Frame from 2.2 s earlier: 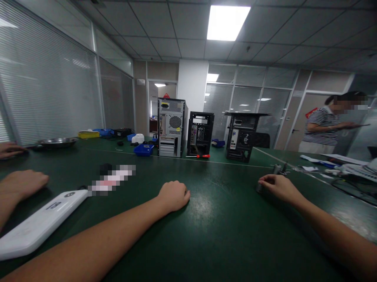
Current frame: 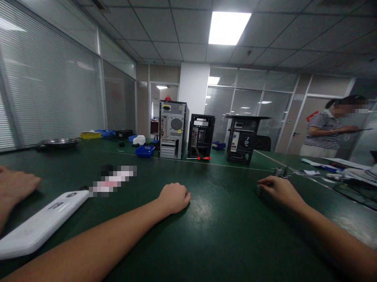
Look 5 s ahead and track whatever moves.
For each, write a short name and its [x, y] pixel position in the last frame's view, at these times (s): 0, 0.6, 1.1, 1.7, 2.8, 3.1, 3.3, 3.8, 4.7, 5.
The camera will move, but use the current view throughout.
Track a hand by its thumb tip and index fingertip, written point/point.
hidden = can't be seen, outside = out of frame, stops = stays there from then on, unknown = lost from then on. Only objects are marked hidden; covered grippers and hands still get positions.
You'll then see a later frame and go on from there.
small stack of gray metal nuts: [260, 190] [259, 191] [257, 190] hidden [212, 200] [222, 196] hidden hidden hidden [269, 190]
left hand: [192, 194]/[183, 200] [192, 194]/[183, 200] [191, 194]/[183, 201] [190, 194]/[182, 200] [201, 200]/[197, 202] [197, 200]/[197, 198] [205, 212]/[203, 213] [207, 208]/[199, 216] [192, 194]/[185, 202] [191, 194]/[184, 202]
right hand: [261, 186]/[258, 183] [259, 185]/[260, 187] [260, 183]/[257, 184] [248, 185]/[244, 184] [212, 205]/[208, 197] [217, 201]/[215, 192] [208, 217]/[207, 210] [210, 206]/[208, 206] [265, 177]/[262, 180] [270, 178]/[270, 178]

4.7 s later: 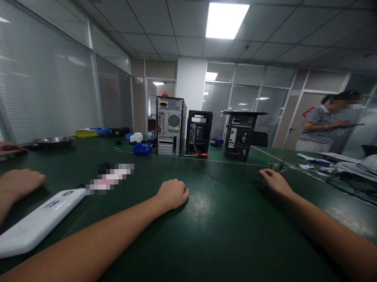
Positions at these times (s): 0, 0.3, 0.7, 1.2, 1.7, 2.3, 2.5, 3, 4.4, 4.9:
small stack of gray metal nuts: hidden [265, 183] [263, 186] [263, 184] [263, 185] [263, 183] [262, 182] [220, 190] [218, 201] hidden
left hand: [190, 189]/[183, 197] [189, 190]/[182, 197] [189, 190]/[182, 197] [189, 190]/[182, 197] [189, 190]/[182, 197] [189, 190]/[182, 197] [189, 190]/[182, 197] [201, 194]/[196, 195] [204, 202]/[196, 208] [208, 200]/[203, 208]
right hand: [261, 171]/[259, 174] [267, 172]/[266, 172] [266, 179]/[263, 178] [267, 179]/[264, 178] [264, 180]/[263, 179] [262, 188]/[260, 181] [260, 186]/[258, 180] [219, 193]/[212, 185] [209, 210]/[209, 200] [208, 204]/[207, 202]

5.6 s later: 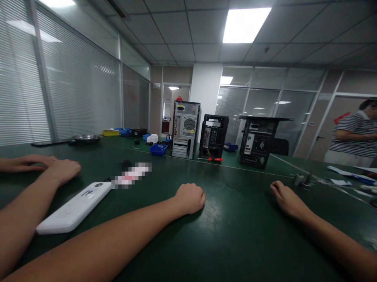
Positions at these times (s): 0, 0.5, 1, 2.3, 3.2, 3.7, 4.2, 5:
right hand: [271, 188]/[270, 190] [282, 185]/[280, 186] [289, 190]/[291, 189] [291, 188]/[289, 185] [287, 191]/[287, 190] [286, 189]/[291, 191] [284, 190]/[285, 190] [283, 190]/[281, 186]

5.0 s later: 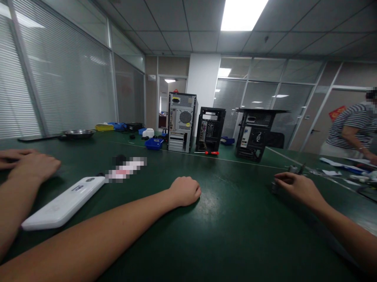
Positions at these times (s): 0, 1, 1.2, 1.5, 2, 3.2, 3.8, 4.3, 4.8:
right hand: [277, 180]/[275, 177] [274, 180]/[273, 180] [272, 181]/[272, 182] [271, 182]/[276, 185] [272, 183]/[279, 188] [280, 182]/[274, 177] stops

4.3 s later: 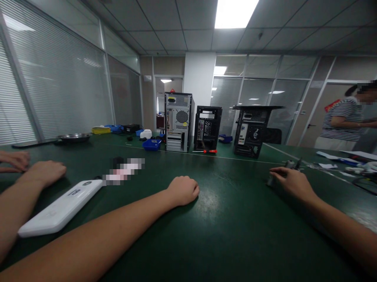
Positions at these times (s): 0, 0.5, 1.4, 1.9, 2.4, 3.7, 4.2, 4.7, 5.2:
small stack of gray metal nuts: [270, 180] [270, 180] [270, 181] [269, 182] [270, 181] [219, 197] hidden hidden hidden
left hand: [200, 188]/[193, 194] [199, 188]/[193, 193] [199, 188]/[193, 194] [199, 188]/[193, 194] [200, 188]/[193, 194] [210, 197]/[206, 196] [208, 193]/[204, 194] [212, 201]/[207, 203] [210, 194]/[198, 200]

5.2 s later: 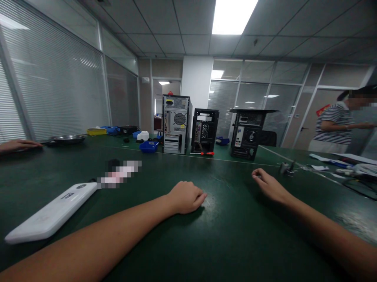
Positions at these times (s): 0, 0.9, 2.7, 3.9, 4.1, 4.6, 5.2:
small stack of gray metal nuts: hidden [280, 186] hidden [214, 199] hidden hidden hidden
left hand: [208, 196]/[196, 202] [206, 198]/[195, 205] [205, 199]/[194, 205] [209, 199]/[207, 197] [208, 196]/[205, 195] [209, 204]/[208, 201] [212, 199]/[207, 206]
right hand: [254, 175]/[252, 176] [279, 172]/[278, 173] unknown

